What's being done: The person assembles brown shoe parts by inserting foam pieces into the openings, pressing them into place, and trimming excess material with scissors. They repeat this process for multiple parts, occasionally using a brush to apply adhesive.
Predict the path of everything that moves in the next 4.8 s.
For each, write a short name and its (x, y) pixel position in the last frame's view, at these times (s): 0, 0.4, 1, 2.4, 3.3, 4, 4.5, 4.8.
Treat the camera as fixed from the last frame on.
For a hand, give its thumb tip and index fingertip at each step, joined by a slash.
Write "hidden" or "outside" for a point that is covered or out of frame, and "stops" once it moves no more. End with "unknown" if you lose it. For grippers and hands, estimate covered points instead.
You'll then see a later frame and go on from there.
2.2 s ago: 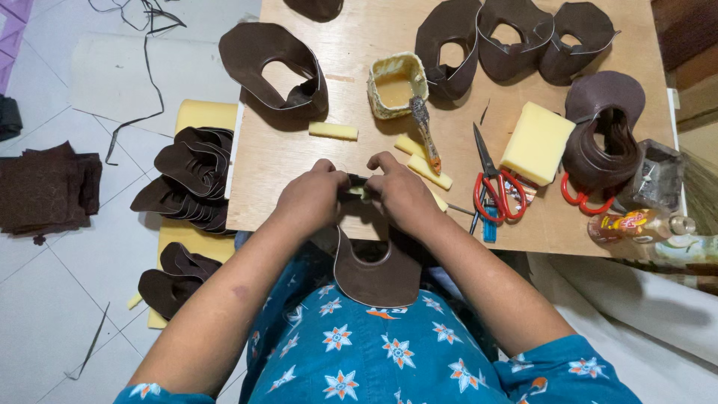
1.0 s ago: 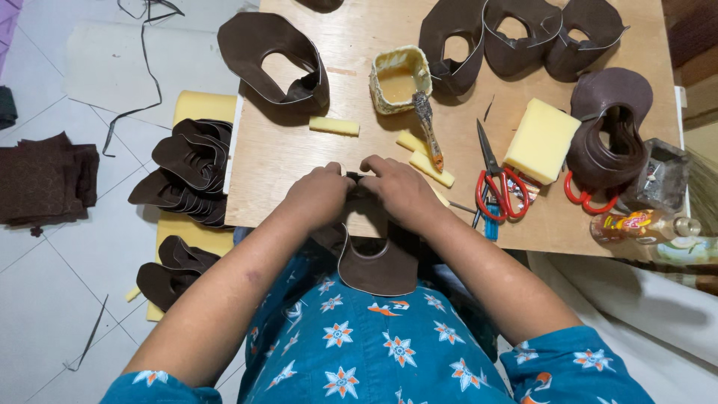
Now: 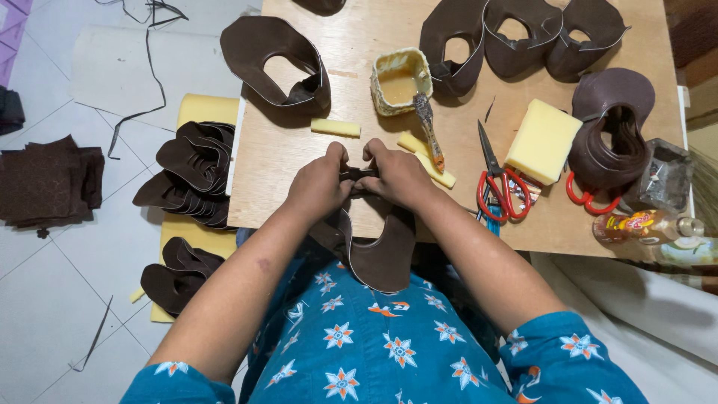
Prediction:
brown leather shoe upper: (376, 238) (377, 236) (377, 235) (377, 235) (376, 236) (366, 233) (366, 231) (363, 227)
left hand: (349, 182)/(340, 161) (349, 176)/(346, 157) (356, 184)/(354, 174) (356, 184)/(368, 172) (362, 177)/(363, 168) (340, 171)/(348, 158) (362, 183)/(357, 169) (362, 176)/(360, 169)
right hand: (360, 183)/(371, 158) (366, 189)/(365, 168) (370, 184)/(373, 161) (385, 183)/(384, 157) (365, 184)/(369, 171) (378, 178)/(379, 157) (370, 199)/(375, 168) (365, 182)/(376, 175)

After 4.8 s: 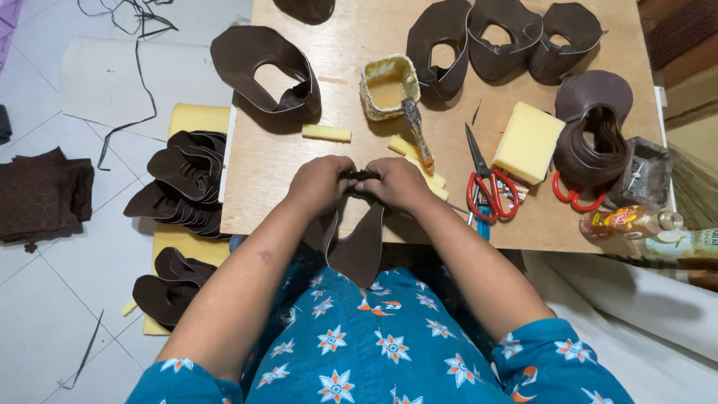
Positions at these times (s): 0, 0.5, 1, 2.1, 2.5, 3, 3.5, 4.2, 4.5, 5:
brown leather shoe upper: (357, 231) (338, 99) (402, 137) (378, 169) (345, 124) (376, 154) (378, 153) (381, 161) (377, 156) (366, 137)
left hand: (354, 181)/(352, 173) (409, 201)/(396, 196) (348, 175)/(350, 162) (343, 181)/(343, 172) (307, 162)/(305, 165) (322, 179)/(308, 165) (322, 185)/(308, 170) (332, 190)/(316, 175) (320, 183)/(312, 164) (314, 173)/(307, 164)
right hand: (357, 187)/(368, 179) (382, 146)/(391, 131) (371, 162)/(367, 148) (368, 182)/(359, 174) (358, 196)/(356, 191) (349, 208)/(348, 193) (348, 206)/(348, 185) (354, 214)/(354, 197) (372, 208)/(370, 191) (351, 196)/(354, 173)

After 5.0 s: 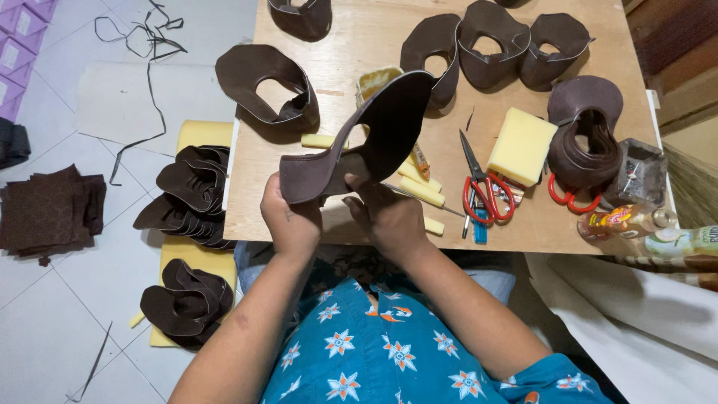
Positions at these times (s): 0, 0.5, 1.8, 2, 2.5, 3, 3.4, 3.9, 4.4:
brown leather shoe upper: (361, 144) (344, 148) (378, 171) (385, 162) (346, 181) (376, 184) (383, 184) (370, 188) (366, 163)
left hand: (312, 179)/(306, 171) (318, 174)/(311, 172) (347, 187)/(349, 186) (350, 187)/(353, 192) (347, 192)/(357, 192) (341, 192)/(336, 178) (352, 196)/(336, 172) (343, 191)/(326, 175) (341, 194)/(335, 185)
right hand: (348, 201)/(350, 178) (361, 183)/(364, 189) (376, 180)/(376, 165) (376, 184)/(377, 168) (370, 187)/(373, 170) (368, 180)/(361, 176) (367, 197)/(367, 186) (364, 193)/(354, 186) (367, 192)/(369, 181)

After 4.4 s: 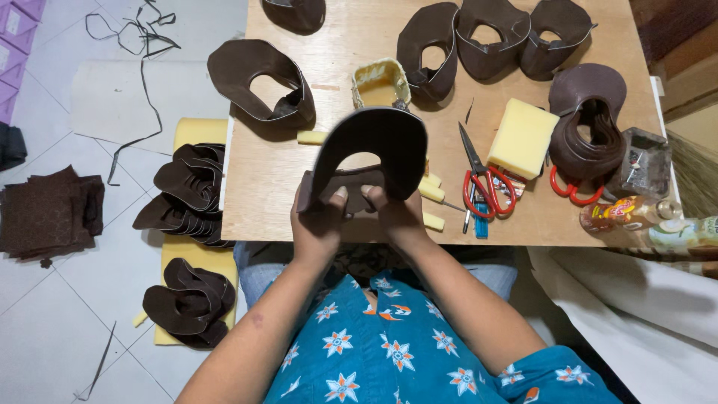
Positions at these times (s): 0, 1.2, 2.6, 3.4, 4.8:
brown leather shoe upper: (365, 159) (372, 182) (354, 256) (353, 258) (344, 156)
left hand: (340, 191)/(333, 182) (344, 186)/(344, 171) (346, 199)/(346, 195) (350, 200)/(349, 196) (358, 162)/(375, 160)
right hand: (366, 189)/(368, 177) (369, 185)/(363, 178) (369, 206)/(369, 195) (366, 206)/(366, 198) (372, 178)/(376, 159)

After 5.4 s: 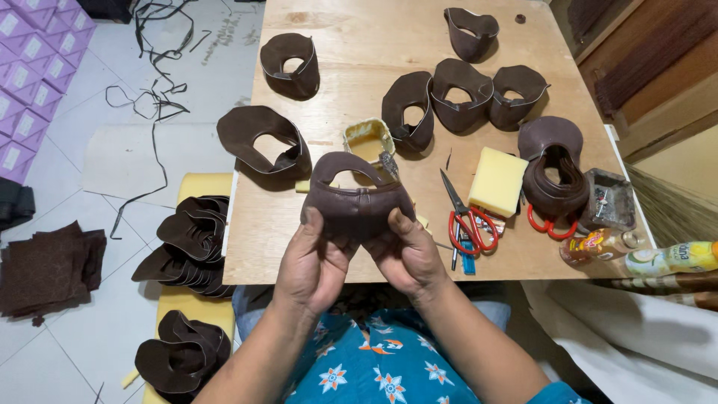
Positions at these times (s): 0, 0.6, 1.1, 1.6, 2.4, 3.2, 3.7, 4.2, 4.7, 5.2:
brown leather shoe upper: (357, 200) (355, 212) (303, 222) (291, 228) (329, 234) (359, 233) (372, 261) (365, 258) (334, 242) (320, 226)
left hand: (310, 209)/(337, 195) (346, 225)/(348, 194) (335, 220)/(335, 206) (354, 229)/(362, 232) (356, 226)/(363, 227) (351, 237)/(343, 209) (365, 242)/(363, 228) (358, 245)/(358, 227) (329, 234)/(329, 210) (324, 218)/(317, 194)
right hand: (399, 213)/(377, 193) (402, 213)/(375, 199) (371, 218)/(375, 246) (373, 225)/(366, 231) (375, 234)/(369, 216) (403, 211)/(388, 196) (380, 238)/(385, 222) (383, 239)/(386, 210) (397, 224)/(401, 198) (464, 233)/(480, 224)

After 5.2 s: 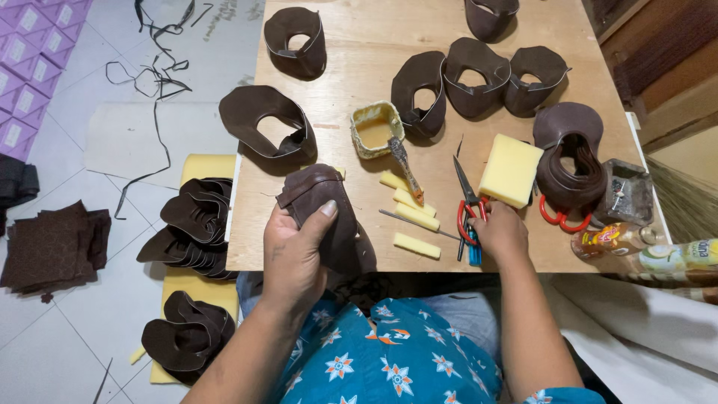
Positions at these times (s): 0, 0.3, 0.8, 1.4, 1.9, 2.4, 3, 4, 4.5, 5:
brown leather shoe upper: (325, 215) (319, 204) (303, 204) (302, 205) (299, 205) (310, 204) (337, 218) (349, 227) (324, 227) (317, 226)
red-handled scissors: (471, 202) (469, 190) (394, 232) (388, 233) (390, 233) (406, 223) (444, 205) (409, 206) (408, 239) (408, 247)
left hand: (329, 207)/(323, 182) (329, 203)/(319, 179) (317, 200)/(302, 180) (323, 205)/(310, 187) (322, 204)/(308, 187) (321, 209)/(313, 187) (341, 224)/(337, 190) (368, 244)/(351, 208) (331, 218)/(323, 191) (324, 215)/(320, 188)
right hand: (472, 223)/(488, 214) (468, 213)/(480, 196) (388, 262)/(402, 223) (388, 257)/(400, 231) (381, 261)/(402, 229) (391, 254)/(414, 219) (416, 236)/(435, 213) (384, 248)/(397, 214) (398, 274)/(422, 232) (404, 274)/(425, 238)

